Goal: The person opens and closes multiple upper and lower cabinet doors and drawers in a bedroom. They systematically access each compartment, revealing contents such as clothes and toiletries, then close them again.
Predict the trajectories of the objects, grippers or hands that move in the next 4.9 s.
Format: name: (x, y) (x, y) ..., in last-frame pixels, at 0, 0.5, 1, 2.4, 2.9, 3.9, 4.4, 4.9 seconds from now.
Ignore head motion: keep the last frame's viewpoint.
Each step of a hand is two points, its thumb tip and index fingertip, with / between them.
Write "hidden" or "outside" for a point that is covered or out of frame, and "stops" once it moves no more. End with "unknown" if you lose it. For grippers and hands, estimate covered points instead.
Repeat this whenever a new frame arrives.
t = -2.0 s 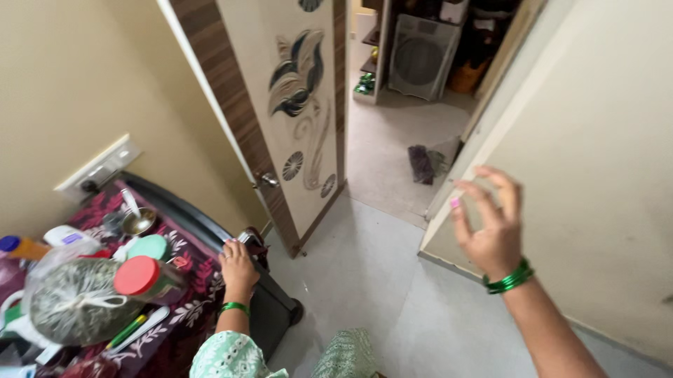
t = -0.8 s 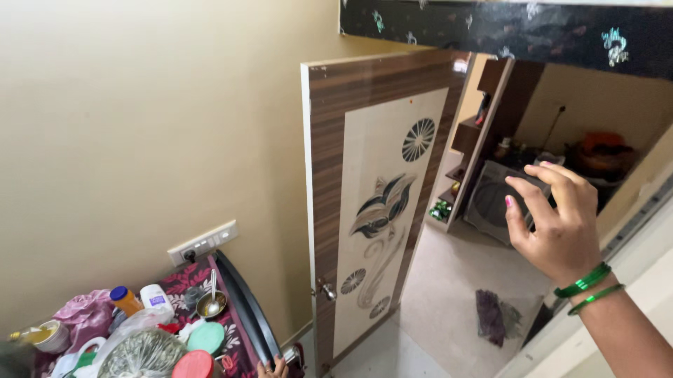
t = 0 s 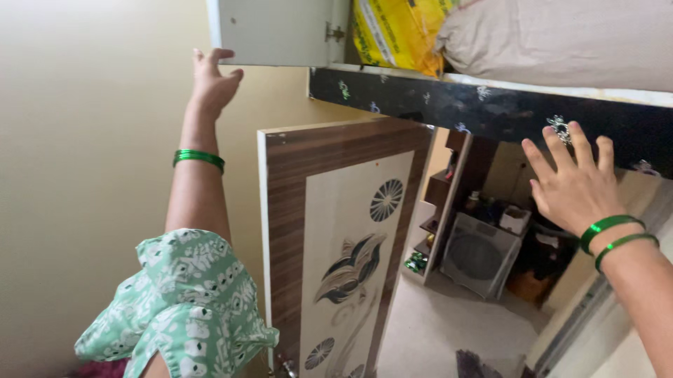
white patterned cabinet door: (269, 31) (331, 30) (391, 46) (406, 38) (395, 5) stops
left hand: (241, 72)/(230, 51) (343, 91)/(323, 69) (432, 103)/(436, 73) (469, 119)/(474, 71) (472, 204)/(511, 170) unknown
right hand: (536, 182)/(528, 142) (591, 164)/(597, 128) (586, 158)/(593, 121) (574, 166)/(593, 121) (575, 166)/(596, 121) unknown

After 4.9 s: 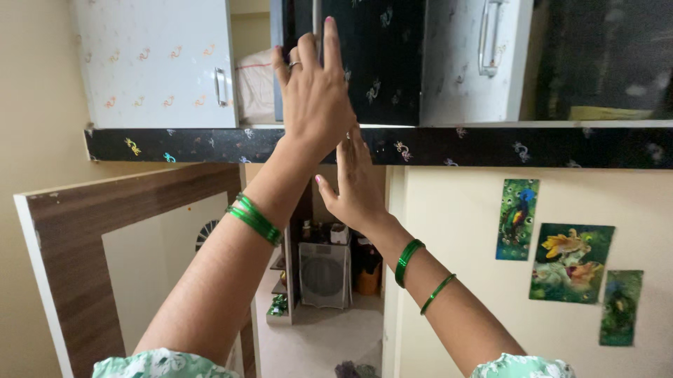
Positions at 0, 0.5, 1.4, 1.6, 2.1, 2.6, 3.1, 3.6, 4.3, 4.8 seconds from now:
black patterned cabinet door: (355, 61) (325, 70) (343, 88) (343, 91) (349, 94) (336, 101) stops
white patterned cabinet door: (473, 61) (473, 61) (473, 61) (473, 61) (473, 61) (473, 61) (473, 61) (473, 61) (468, 86) (464, 103)
left hand: (340, 86)/(321, 20) (274, 118)/(242, 61) (265, 125)/(259, 95) (267, 125)/(260, 96) (270, 125)/(263, 99) (282, 143)/(283, 123) (304, 242)/(302, 216) (260, 377)/(251, 349) (368, 377)/(353, 331) (488, 301)/(482, 236)
right hand: (316, 177)/(340, 124) (319, 182)/(323, 142) (322, 167)/(318, 144) (318, 170)/(316, 141) (317, 173)/(316, 141) (316, 171)/(314, 143) (317, 173)/(314, 144) (333, 192)/(321, 163) (412, 261)/(405, 240) (491, 147)/(487, 120)

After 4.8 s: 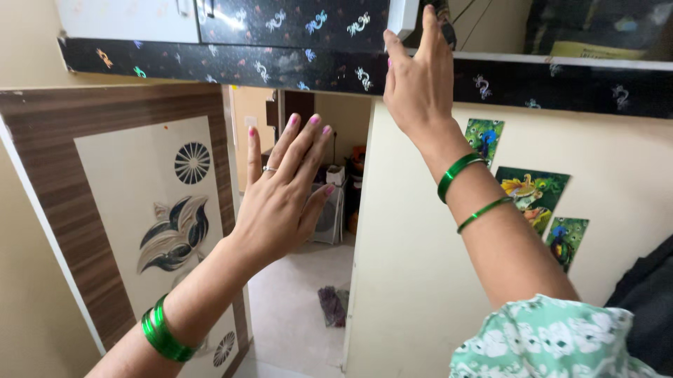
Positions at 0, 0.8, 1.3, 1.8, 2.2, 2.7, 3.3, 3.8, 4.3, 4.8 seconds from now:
white patterned cabinet door: (405, 21) (450, 10) (480, 13) (487, 8) (484, 11) (475, 11) (473, 13) stops
left hand: (328, 186)/(323, 127) (356, 105)/(351, 51) (384, 121)/(388, 78) (447, 122)/(464, 93) (463, 120)/(465, 94) (458, 122)/(461, 95) (458, 125)/(462, 97) (457, 126)/(462, 97) (462, 119)/(465, 92) (518, 120)/(542, 94)
right hand: (393, 61)/(390, 31) (490, 24)/outside (522, 24)/outside (552, 40)/outside (550, 48)/outside (534, 58)/(567, 7) (534, 62)/(561, 14) (556, 129)/(585, 90) (563, 135)/(591, 93) (578, 126)/(595, 90)

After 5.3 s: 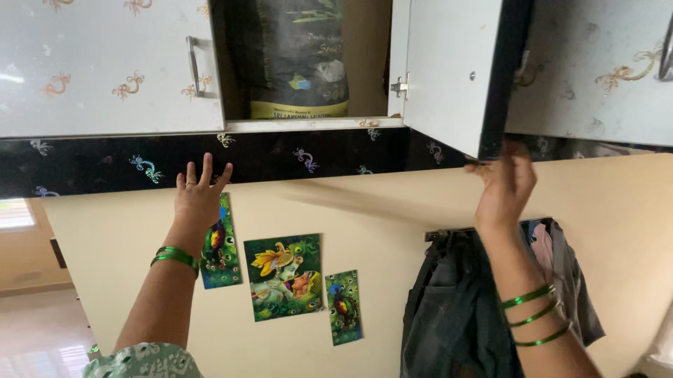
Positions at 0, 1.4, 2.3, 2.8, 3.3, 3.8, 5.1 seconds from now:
black patterned cabinet door: (463, 71) (316, 82) (299, 82) (318, 99) stops
left hand: (209, 198)/(231, 164) (222, 208)/(233, 167) (220, 207)/(233, 168) (222, 207)/(234, 167) (223, 203)/(235, 167) (223, 200)/(228, 164) (672, 76)/(654, 32)
right hand: (500, 147)/(490, 145) (242, 66)/(237, 72) (236, 81)/(233, 79) (249, 144)/(250, 124) (273, 204)/(263, 173) (442, 310)/(437, 281) (659, 124)/(665, 127)

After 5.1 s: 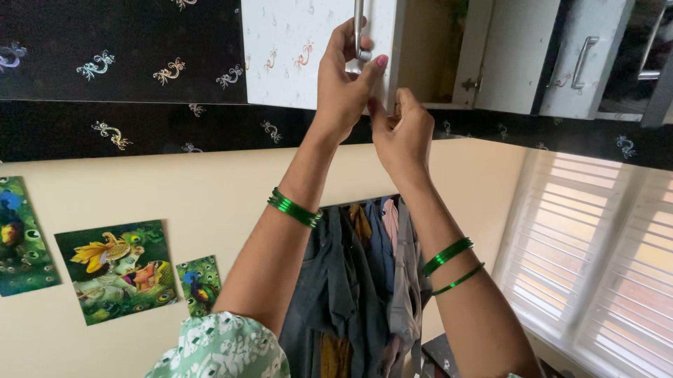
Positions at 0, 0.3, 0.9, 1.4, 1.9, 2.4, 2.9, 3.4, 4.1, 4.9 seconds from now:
white patterned cabinet door: (321, 55) (327, 68) (349, 115) (370, 96) (381, 97) (370, 91) (357, 80) (350, 78) (355, 86) (355, 86)
left hand: (383, 61)/(365, 22) (389, 61)/(368, 27) (348, 132)/(355, 106) (316, 161)/(312, 112) (303, 140)/(296, 86) (289, 141)/(297, 88) (286, 140)/(295, 91) (286, 141)/(295, 93) (286, 141)/(296, 94) (284, 140)/(298, 102)
right hand: (372, 101)/(381, 104) (382, 103)/(389, 107) (381, 92)/(394, 102) (419, 99)/(421, 101) (422, 98)/(420, 100) (412, 98)/(411, 103) (397, 99)/(398, 98) (384, 99)/(389, 95) (375, 107)/(394, 94) (340, 135)/(354, 110)

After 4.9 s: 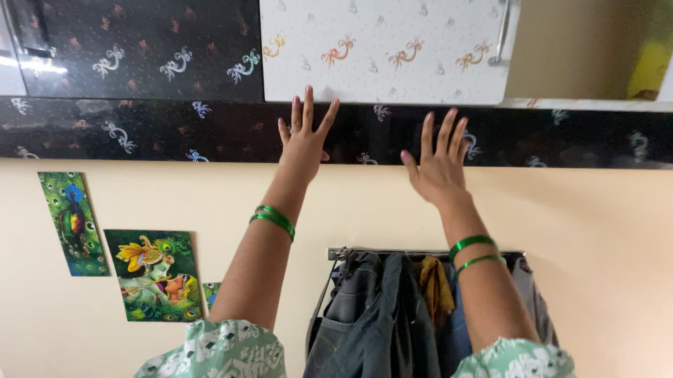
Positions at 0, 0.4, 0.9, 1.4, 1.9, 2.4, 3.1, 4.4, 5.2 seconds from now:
black patterned cabinet door: hidden hidden hidden hidden hidden hidden outside (614, 74) (636, 70)
left hand: (322, 155)/(337, 102) (317, 170)/(338, 134) (277, 362)/(283, 357) outside outside (437, 198)/(462, 164) (429, 153)/(430, 116) (440, 175)/(431, 113) (438, 178)/(430, 113)
right hand: (403, 152)/(431, 113) (458, 281)/(439, 249) outside unknown

